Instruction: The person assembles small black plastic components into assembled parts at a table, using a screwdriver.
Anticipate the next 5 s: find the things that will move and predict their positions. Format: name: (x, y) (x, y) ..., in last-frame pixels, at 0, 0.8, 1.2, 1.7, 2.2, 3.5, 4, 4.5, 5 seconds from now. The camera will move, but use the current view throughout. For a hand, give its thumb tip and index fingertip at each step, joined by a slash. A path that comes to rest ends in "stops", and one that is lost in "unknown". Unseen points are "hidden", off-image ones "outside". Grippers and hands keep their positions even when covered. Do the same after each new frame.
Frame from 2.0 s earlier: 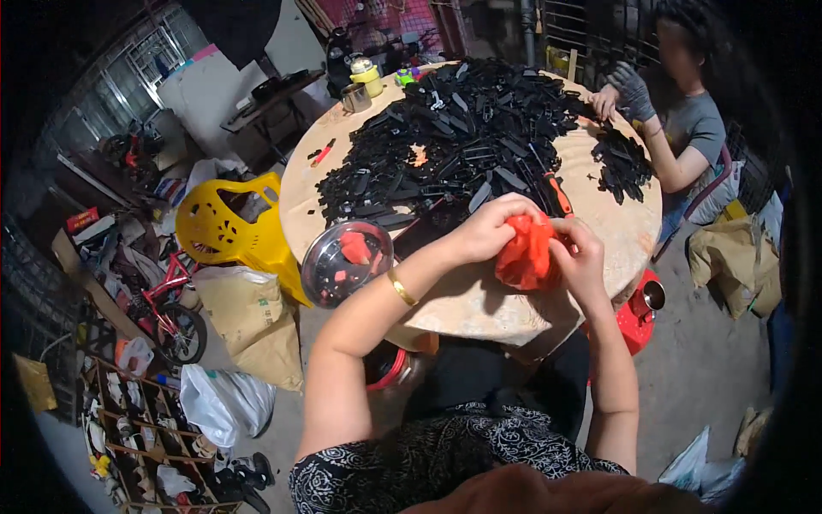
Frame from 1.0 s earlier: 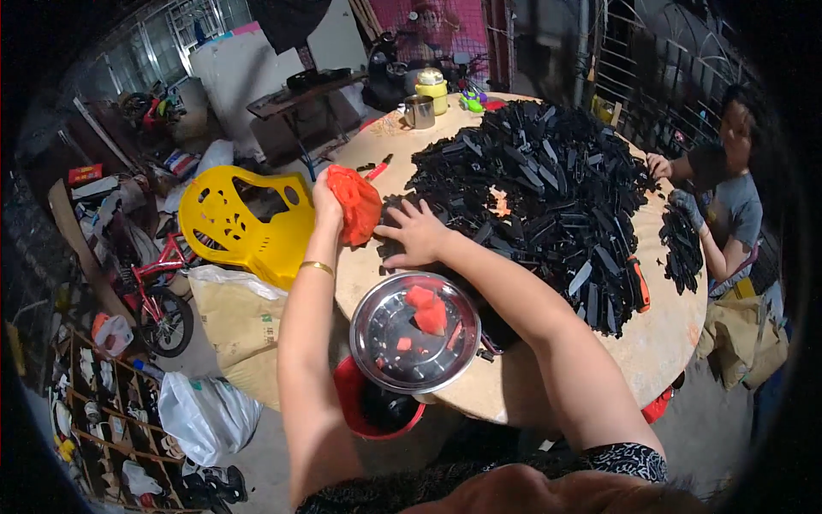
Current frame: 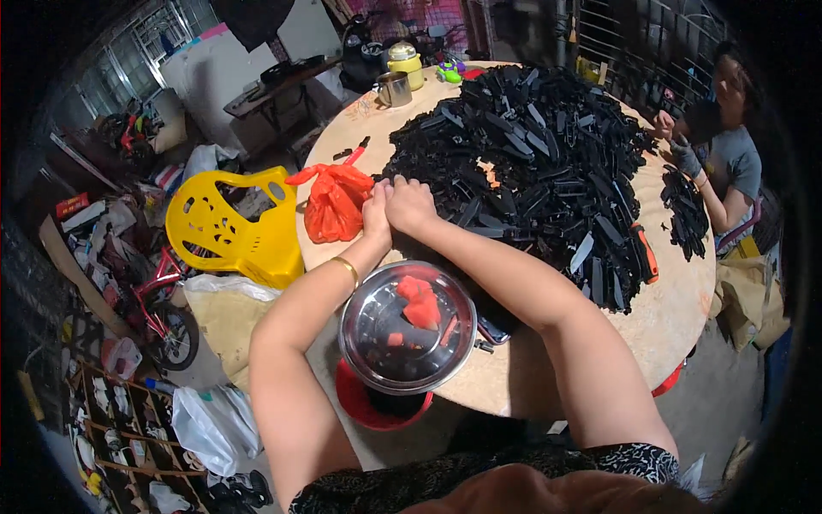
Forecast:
handful of small black clips: (389, 193) (408, 159) (552, 132) (667, 261) (647, 281) (661, 282) stops
long black plastic shell: hidden hidden hidden hidden hidden hidden (615, 297) (627, 323) (639, 341)
left hand: (381, 181)/(391, 177) (395, 135)/(402, 128) (541, 99)/(547, 98) (666, 233)/(666, 233) (653, 229)/(645, 237) (637, 259)/(632, 249) (604, 267)/(614, 272) (621, 299)/(631, 298) (631, 320)/(637, 315)
right hand: (385, 188)/(397, 186) (413, 133)/(405, 134) (566, 107)/(550, 102) (670, 238)/(662, 233) (671, 242)/(648, 241) (649, 317)/(653, 310) (650, 317)/(656, 308) (654, 318)/(658, 317) (646, 339)/(655, 332)

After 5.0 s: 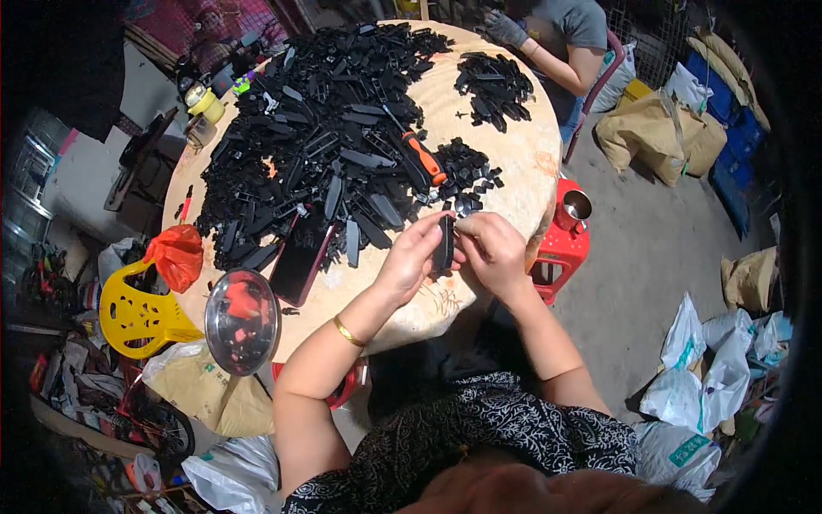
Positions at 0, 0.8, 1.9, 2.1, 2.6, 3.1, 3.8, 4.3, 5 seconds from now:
long black plastic shell: (444, 243) (450, 237) (438, 270) (438, 270) (438, 270) (438, 270) (436, 267) stops
long black plastic shell: hidden hidden (382, 187) (382, 201) (428, 217) (432, 230) (443, 223) (446, 262) (442, 262)
left hand: (437, 225)/(453, 214) (442, 222)/(455, 207) (389, 189)/(381, 185) (401, 200)/(400, 190) (423, 216)/(431, 191) (430, 222)/(438, 205) (432, 215)/(442, 195) (426, 263)/(427, 243) (417, 263)/(420, 244)
right hand: (464, 235)/(465, 225) (448, 256)/(455, 218) (478, 207)/(477, 197) (484, 203)/(483, 192) (447, 215)/(445, 199) (450, 219)/(448, 202) (445, 240)/(447, 207) (439, 282)/(448, 249) (448, 287)/(445, 237)

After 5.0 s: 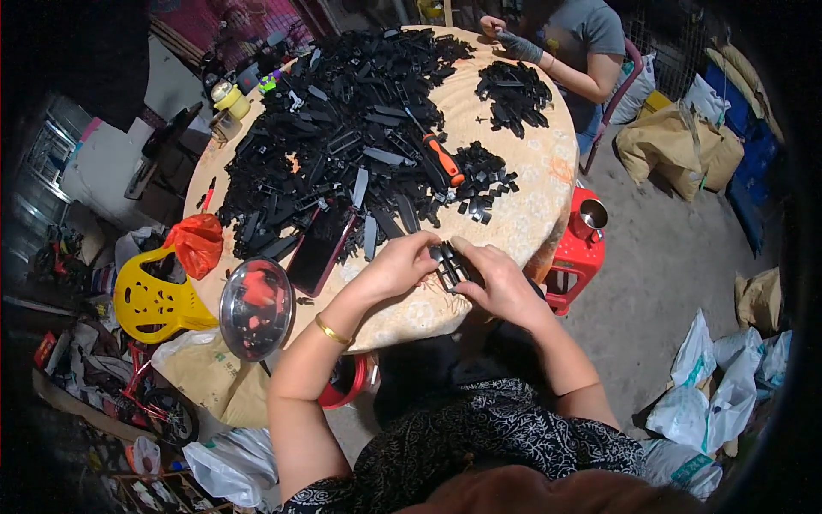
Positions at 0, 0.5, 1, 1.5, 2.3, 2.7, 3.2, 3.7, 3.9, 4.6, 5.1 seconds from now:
long black plastic shell: (370, 236) (367, 213) (364, 190) (409, 217) (421, 224) (431, 240) (430, 243) (449, 227) (475, 235) (462, 259) (462, 259)
long black plastic shell: (360, 188) (360, 188) (360, 188) (360, 188) (360, 188) (360, 188) (360, 188) (360, 188) (362, 186) (369, 182) (411, 222)
left hand: (432, 263)/(436, 246) (384, 240)/(364, 229) (370, 191)/(362, 192) (399, 205)/(416, 193) (418, 233)/(432, 221) (435, 240)/(441, 212) (436, 240)/(440, 215) (441, 225)/(450, 202) (395, 194)/(378, 172) (373, 187)/(371, 179) (417, 228)/(424, 213)
right hand: (461, 288)/(460, 238) (483, 226)/(482, 214) (492, 220)/(492, 211) (499, 219)/(499, 215) (455, 233)/(451, 217) (450, 233)/(450, 218) (448, 240)/(445, 221) (460, 244)/(462, 212) (486, 250)/(486, 225) (481, 223)/(482, 214) (454, 232)/(457, 222)

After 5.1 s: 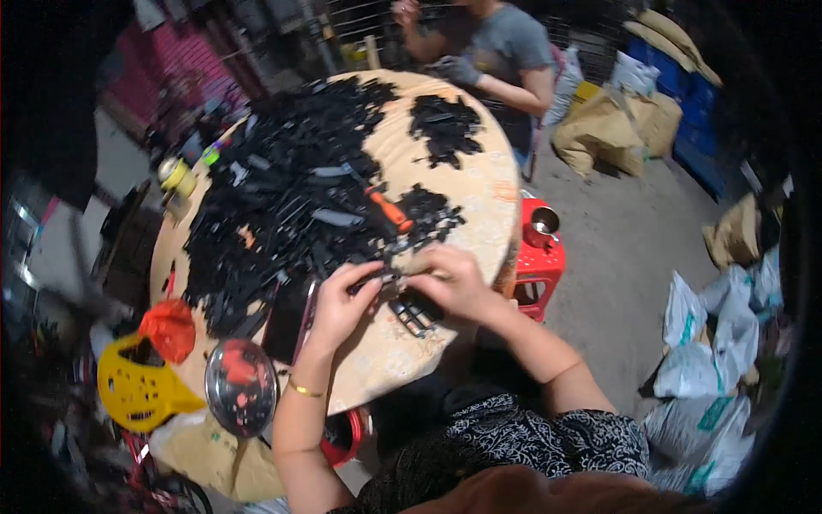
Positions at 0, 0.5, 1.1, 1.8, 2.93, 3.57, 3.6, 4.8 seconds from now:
long black plastic shell: (369, 279) (386, 292) (399, 297) (393, 283) (433, 295) stops
left hand: (377, 282)/(380, 266) (368, 284)/(374, 271) (388, 282)/(398, 269) (384, 276)/(395, 262) (313, 252)/(312, 240) (318, 261)/(311, 257) (315, 266)/(307, 263) (369, 265)/(383, 249)
right hand: (412, 279)/(413, 269) (401, 280)/(399, 272) (410, 286)/(405, 272) (405, 303)/(402, 276) (450, 247)/(448, 237) (435, 235)/(437, 230) (427, 235)/(432, 229) (429, 268)/(422, 247)

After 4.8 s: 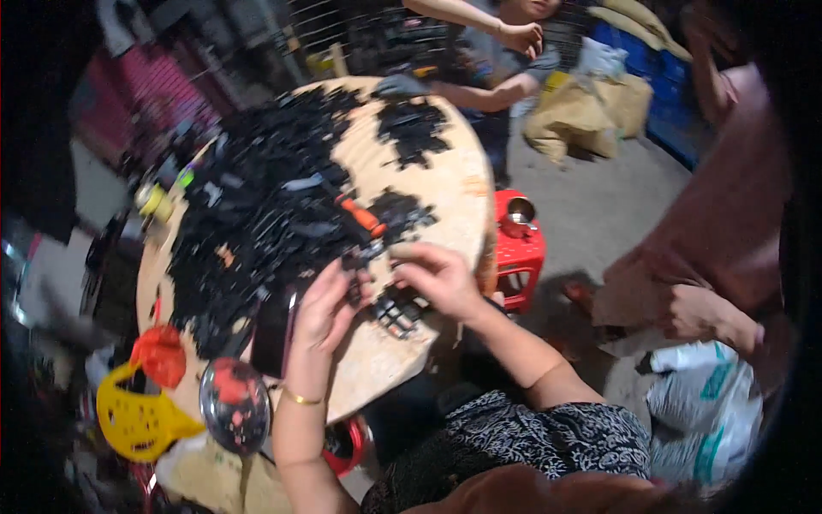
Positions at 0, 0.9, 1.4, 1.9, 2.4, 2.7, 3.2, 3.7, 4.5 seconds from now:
long black plastic shell: (352, 278) (372, 285) (371, 283) (422, 259) (418, 288) stops
long black plastic shell: hidden hidden hidden hidden hidden (285, 264) (328, 265) (344, 271) (344, 258)
left hand: (340, 274)/(353, 258) (371, 283)/(377, 259) (373, 283)/(371, 260) (308, 273)/(290, 271) (299, 280)/(287, 279) (285, 266)/(279, 261) (318, 264)/(328, 248) (339, 270)/(341, 246) (335, 262)/(333, 240)
right hand: (399, 271)/(391, 251) (386, 275)/(379, 263) (384, 293)/(374, 271) (427, 267)/(422, 245) (416, 244)/(413, 235) (411, 243)/(420, 236) (374, 256)/(370, 244) (355, 256)/(348, 246) (350, 268)/(345, 240)

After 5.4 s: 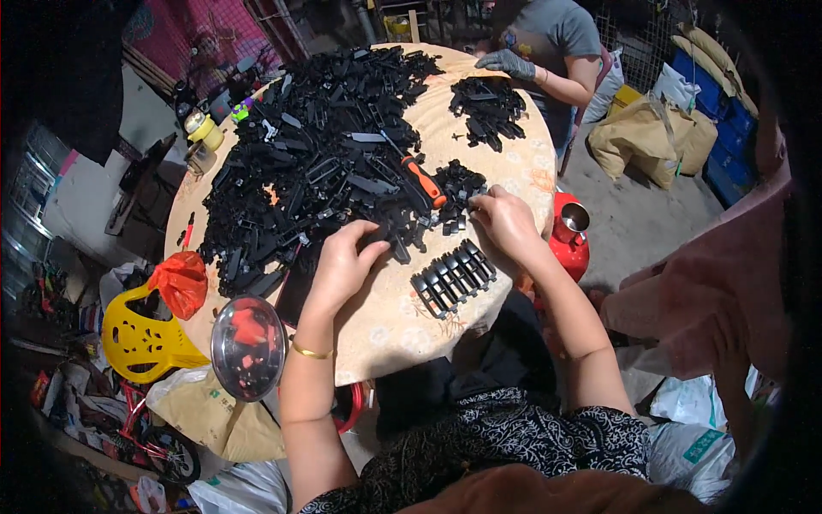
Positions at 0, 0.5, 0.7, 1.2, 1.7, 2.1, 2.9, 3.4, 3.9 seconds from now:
long black plastic shell: (375, 238) (391, 234) (392, 233) (399, 234) (414, 248) (416, 255) (485, 251) (488, 252) hidden
long black plastic shell: hidden hidden hidden hidden hidden hidden (394, 242) (367, 229) (389, 237)
left hand: (382, 247)/(377, 236) (390, 227)/(396, 218) (389, 232)/(388, 216) (394, 241)/(395, 220) (402, 229)/(415, 215) (404, 237)/(410, 219) (392, 253)/(402, 238) (361, 212)/(375, 208) (374, 224)/(396, 209)
right hand: (475, 213)/(475, 204) (474, 215)/(481, 218) (477, 214)/(481, 212) (479, 221)/(474, 213) (422, 231)/(418, 218) (427, 240)/(417, 224) (486, 250)/(484, 237) (499, 202)/(503, 195) (458, 224)/(452, 211)

